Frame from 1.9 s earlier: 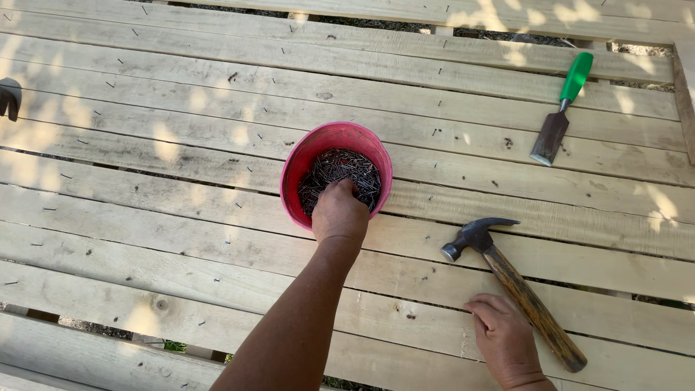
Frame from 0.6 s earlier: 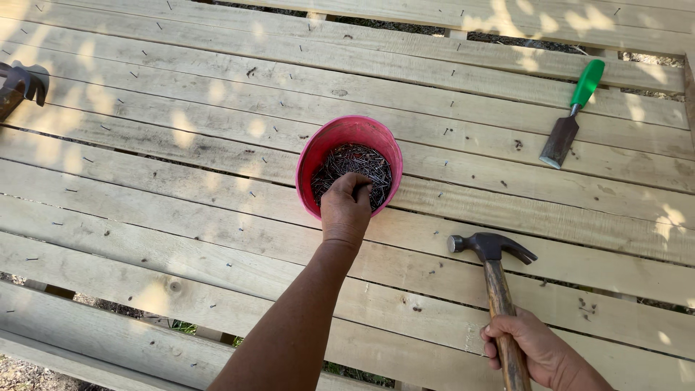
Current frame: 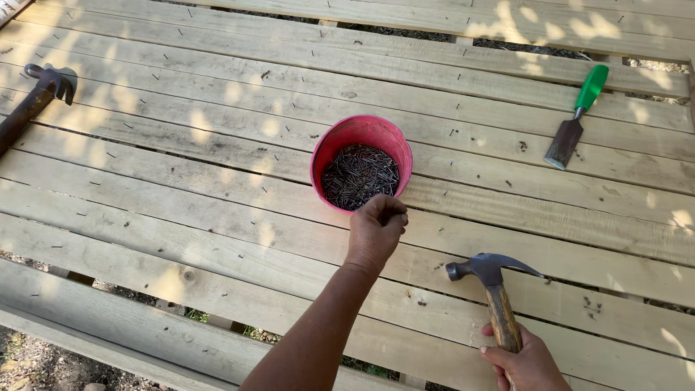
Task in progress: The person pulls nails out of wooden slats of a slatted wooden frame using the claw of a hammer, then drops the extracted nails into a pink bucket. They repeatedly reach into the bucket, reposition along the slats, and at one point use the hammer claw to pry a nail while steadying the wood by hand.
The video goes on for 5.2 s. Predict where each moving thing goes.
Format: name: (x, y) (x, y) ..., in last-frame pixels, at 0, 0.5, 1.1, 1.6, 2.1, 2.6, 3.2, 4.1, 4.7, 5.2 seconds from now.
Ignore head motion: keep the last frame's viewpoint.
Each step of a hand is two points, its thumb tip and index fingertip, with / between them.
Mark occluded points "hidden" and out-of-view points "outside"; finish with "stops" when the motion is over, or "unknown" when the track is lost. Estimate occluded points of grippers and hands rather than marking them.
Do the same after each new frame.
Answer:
claw hammer with worn wooden handle: (498, 304) (496, 302) (478, 334) (483, 330) (482, 334) (484, 331) (489, 321) (487, 320) (511, 308) (509, 310)
small steel nail: (405, 214) (411, 263) (419, 289) (423, 302) (426, 306) (423, 302) hidden hidden (427, 310) (427, 310)
left hand: (403, 212)/(403, 205) (412, 265)/(413, 260) (418, 287)/(419, 284) (419, 296)/(420, 295) (420, 301)/(422, 301) (414, 300)/(417, 297) (400, 292)/(407, 290) (405, 266)/(407, 265) (370, 195)/(365, 180) (363, 199)/(366, 192)
right hand: (477, 343)/(483, 331) (488, 345)/(493, 332) (486, 370)/(495, 352) (488, 372)/(496, 351) (480, 367)/(492, 355) (483, 362)/(498, 354) (486, 352)/(497, 339) (491, 358)/(500, 336) (511, 330)/(522, 320) (511, 327)/(523, 320)

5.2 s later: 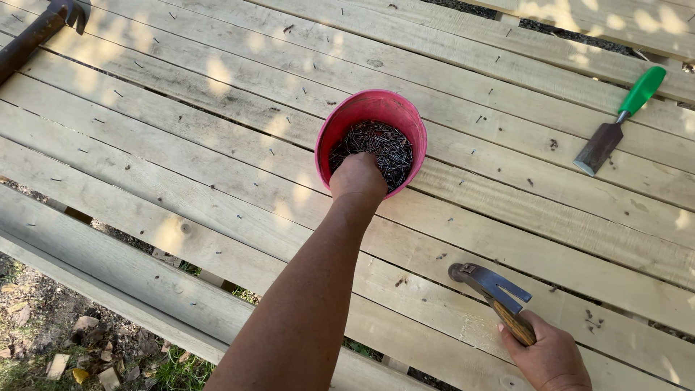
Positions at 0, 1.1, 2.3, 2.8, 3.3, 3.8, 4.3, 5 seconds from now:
claw hammer with worn wooden handle: (503, 310) (489, 294) (491, 294) (478, 354) (479, 356) (478, 363) (478, 361) (469, 351)
small steel nail: hidden hidden (406, 252) (399, 302) (404, 317) stops
left hand: (372, 177)/(377, 170) (370, 184)/(375, 177) (404, 247)/(410, 242) (398, 302)/(401, 296) (401, 312)/(405, 310) (406, 317)/(407, 316) (404, 319)/(406, 319) (398, 314)/(401, 315)
right hand: (501, 326)/(514, 321) (491, 315)/(504, 320) (487, 329)/(500, 321) (478, 381)/(494, 376) (479, 382)/(493, 376) (474, 388)/(492, 390) (472, 386)/(492, 388) (462, 376)/(476, 366)

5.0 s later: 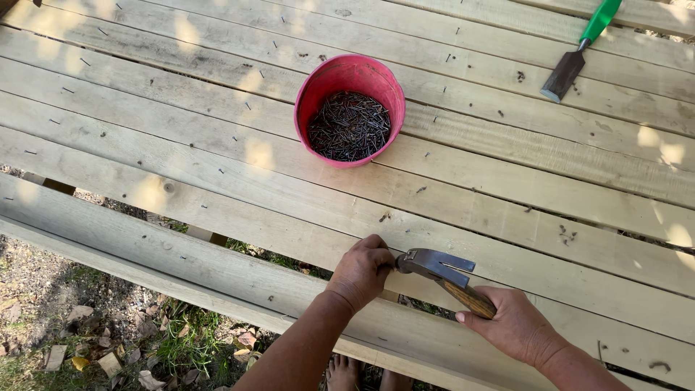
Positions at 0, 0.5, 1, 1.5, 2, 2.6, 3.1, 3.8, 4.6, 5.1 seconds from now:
claw hammer with worn wooden handle: (458, 291) (454, 286) (449, 282) (472, 286) (474, 272) (473, 276) (476, 273) (480, 272) stops
small steel nail: hidden hidden hidden hidden hidden hidden hidden hidden (379, 177) (392, 256)
left hand: (389, 265)/(391, 265) (374, 256)/(377, 257) (375, 258)/(380, 258) (375, 257)/(379, 256) (343, 138)/(352, 122) (348, 155)/(351, 149) (346, 140)/(351, 134) (350, 169)/(362, 162) (378, 177)/(383, 172) (393, 262)/(399, 255)
right hand: (454, 313)/(466, 305) (447, 311)/(463, 311) (441, 309)/(460, 309) (453, 311)/(472, 315) (470, 289)/(482, 287) (472, 289)/(485, 296) (475, 286)/(488, 290) (478, 285)/(489, 288) (478, 285)/(491, 289) (475, 291)/(489, 287)

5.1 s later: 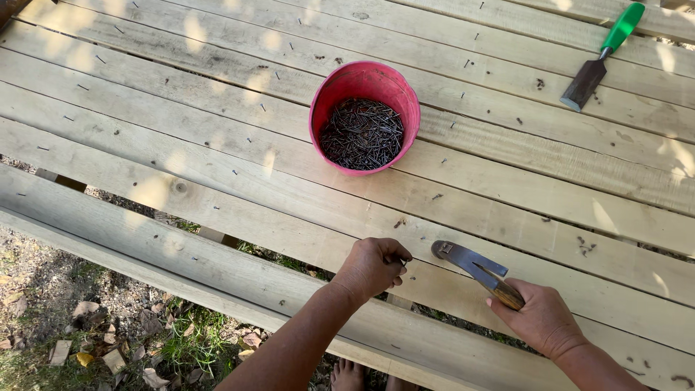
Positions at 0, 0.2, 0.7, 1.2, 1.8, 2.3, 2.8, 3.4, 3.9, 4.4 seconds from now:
claw hammer with worn wooden handle: (494, 285) (496, 309) (486, 358) (487, 358) (491, 359) (493, 364) (485, 368) (498, 350) (505, 344) (490, 340)
small steel nail: (402, 262) (406, 278) (397, 322) (399, 329) (394, 343) (397, 335) stops
left hand: (403, 268)/(408, 261) (402, 280)/(403, 277) (393, 322)/(396, 322) (399, 327)/(399, 325) (399, 327)/(399, 327) (399, 328)/(400, 327) (400, 329)/(402, 328) (382, 308)/(386, 308) (376, 307)/(385, 307) (375, 307)/(384, 308)
right hand: (485, 299)/(499, 296) (486, 325)/(497, 319) (493, 374)/(498, 369) (489, 371)/(496, 361) (492, 376)/(498, 361) (493, 383)/(499, 369) (482, 386)/(486, 368) (484, 372)/(487, 357) (471, 357)/(493, 359) (471, 360)/(483, 352)

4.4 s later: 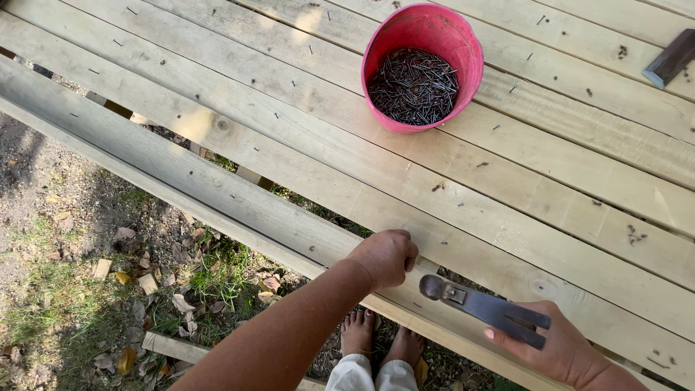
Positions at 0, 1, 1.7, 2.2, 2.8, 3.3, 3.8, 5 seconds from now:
claw hammer with worn wooden handle: (505, 317) (578, 288) (557, 290) (530, 281) (523, 285) (508, 289) (511, 304) (586, 246)
pink bucket of nails: (422, 68) (414, 75) (448, 82) (579, 136) (553, 160) (543, 163) (527, 175) (551, 117)
left hand: (394, 270)/(403, 272) (398, 148)/(398, 143) (453, 137)/(457, 137) (533, 197)/(534, 200) (523, 191)/(535, 183) (523, 204)/(527, 203) (537, 194)/(545, 191) (574, 164)/(600, 119)
right hand: (483, 332)/(496, 328) (561, 309)/(587, 324) (543, 302)/(559, 309) (527, 294)/(534, 300) (522, 295)/(528, 297) (515, 299)/(519, 307) (511, 308)/(518, 313) (562, 253)/(545, 270)

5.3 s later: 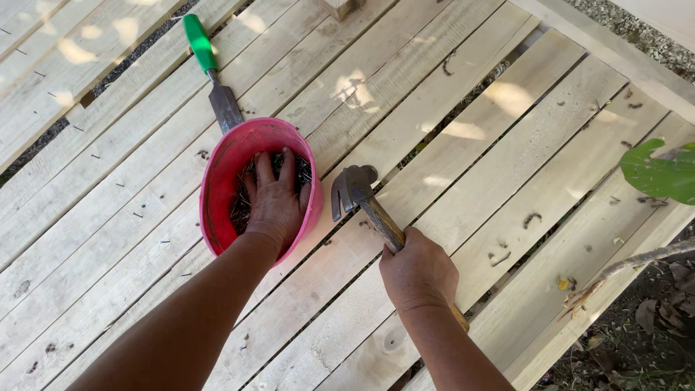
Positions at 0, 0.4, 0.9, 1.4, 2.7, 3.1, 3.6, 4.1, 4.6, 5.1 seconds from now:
claw hammer with worn wooden handle: (381, 220) (380, 194) (382, 194) (439, 258) (479, 307) (477, 301) (475, 301) (503, 320) (496, 326) (486, 321)
pink bucket of nails: (262, 192) (254, 185) (242, 171) (293, 145) (311, 158) (311, 158) (287, 134) (255, 145) stops
small steel nail: hidden hidden hidden hidden hidden hidden hidden (440, 163) (519, 247) (519, 262)
left hand: (312, 181)/(287, 146) (302, 175)/(284, 141) (285, 166)/(275, 132) (341, 144)/(321, 110) (338, 155)/(343, 147) (344, 157)/(349, 152) (309, 122)/(312, 117) (439, 165)/(445, 160) (525, 253)/(525, 249) (520, 259)/(526, 259)
right hand: (388, 241)/(399, 255) (381, 219)/(394, 223) (377, 223)/(389, 231) (408, 262)/(414, 290) (449, 303)/(448, 317) (447, 302)/(450, 323) (446, 300)/(450, 323) (465, 317)/(470, 330) (451, 323)/(451, 334) (444, 323)/(445, 336)

